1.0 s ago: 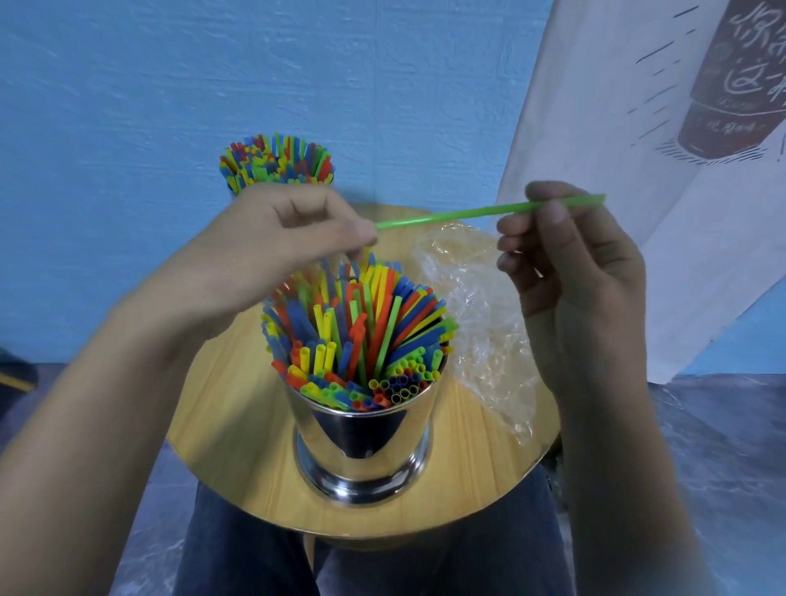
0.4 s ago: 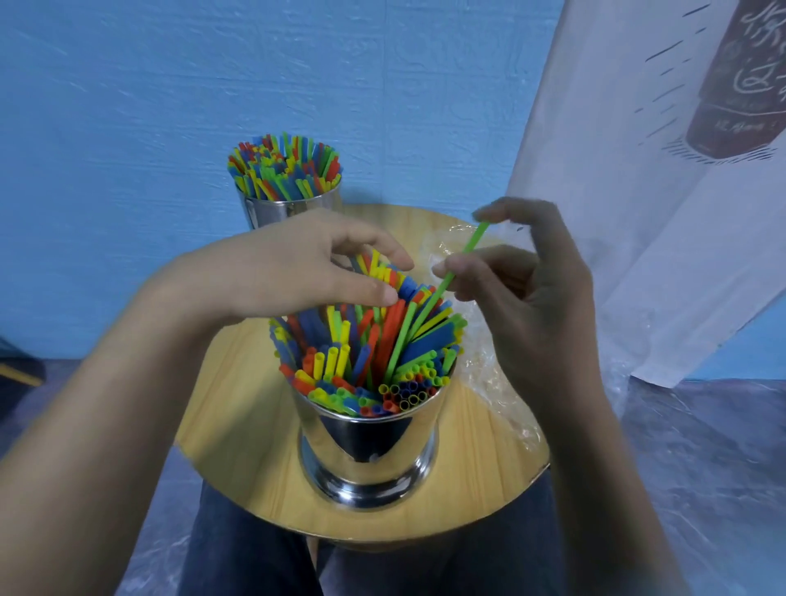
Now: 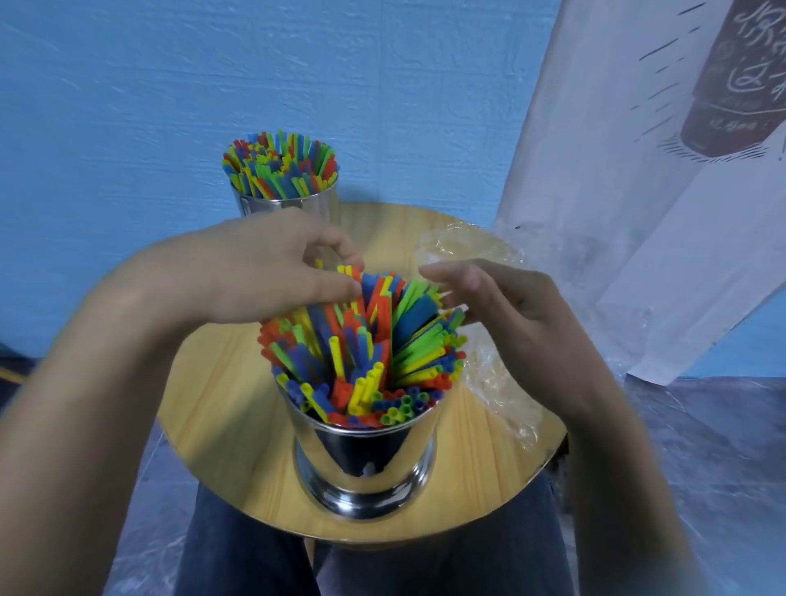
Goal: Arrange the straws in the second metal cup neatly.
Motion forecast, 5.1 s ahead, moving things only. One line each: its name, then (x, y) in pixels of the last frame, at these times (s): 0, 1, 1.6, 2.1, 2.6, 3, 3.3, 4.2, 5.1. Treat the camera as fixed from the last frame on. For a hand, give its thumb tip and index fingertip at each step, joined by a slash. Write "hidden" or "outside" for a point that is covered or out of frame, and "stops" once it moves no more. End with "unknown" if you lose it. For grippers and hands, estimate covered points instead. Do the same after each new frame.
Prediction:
bunch of colorful straws: (364, 344) (378, 340) (367, 338) (357, 331) (350, 314) (363, 304) (361, 307) (360, 308) (362, 270)
shiny metal cup: (364, 457) (364, 457) (364, 457) (364, 457) (364, 457) (364, 457) (364, 457) (364, 457) (363, 370)
left hand: (374, 286)/(366, 275) (409, 300)/(403, 260) (405, 272)/(378, 271) unknown
right hand: (458, 271)/(417, 281) (441, 263)/(416, 279) (460, 300)/(423, 296) (430, 392)/(407, 302) (340, 394)/(346, 254) (343, 332)/(358, 266) (360, 355)/(383, 247) (394, 303)/(382, 268) (367, 388)/(410, 274)

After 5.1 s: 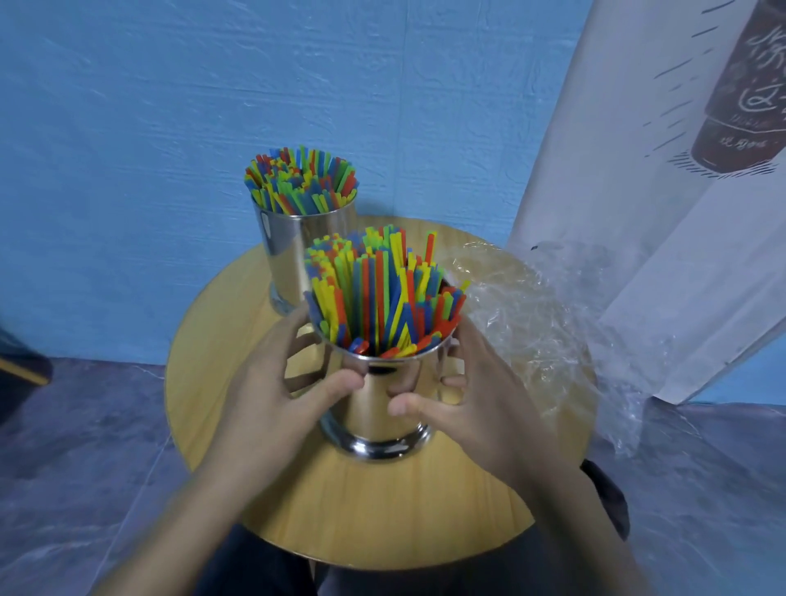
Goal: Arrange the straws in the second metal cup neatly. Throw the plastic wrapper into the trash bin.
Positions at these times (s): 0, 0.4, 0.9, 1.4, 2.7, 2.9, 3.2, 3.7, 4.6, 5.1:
bunch of colorful straws: (382, 292) (395, 245) (410, 211) (417, 196) (417, 196) (417, 196) (417, 196) hidden hidden hidden
shiny metal cup: (379, 393) (392, 334) (404, 292) (406, 271) (406, 271) (406, 271) (406, 271) (406, 271) hidden hidden
clear plastic wrapper: (553, 338) (553, 338) (553, 338) (553, 338) (557, 417) (582, 418) (705, 458) (748, 504) (642, 483) (616, 485)
left hand: (361, 381)/(331, 296) (392, 349)/(333, 266) (395, 321)/(348, 264) (388, 336)/(372, 308) (453, 405)/(446, 356) (507, 413)/(494, 350) (623, 429)/(609, 350) (662, 514)/(633, 451) (581, 488)/(574, 461) (549, 500)/(562, 475)
right hand: (382, 411)/(428, 295) (391, 346)/(432, 291) (413, 322)/(444, 282) (424, 332)/(436, 331) (529, 377)/(564, 347) (527, 384)/(580, 376) (626, 424)/(622, 395) (681, 486)/(666, 479) (585, 500)/(593, 475) (557, 506)/(565, 489)

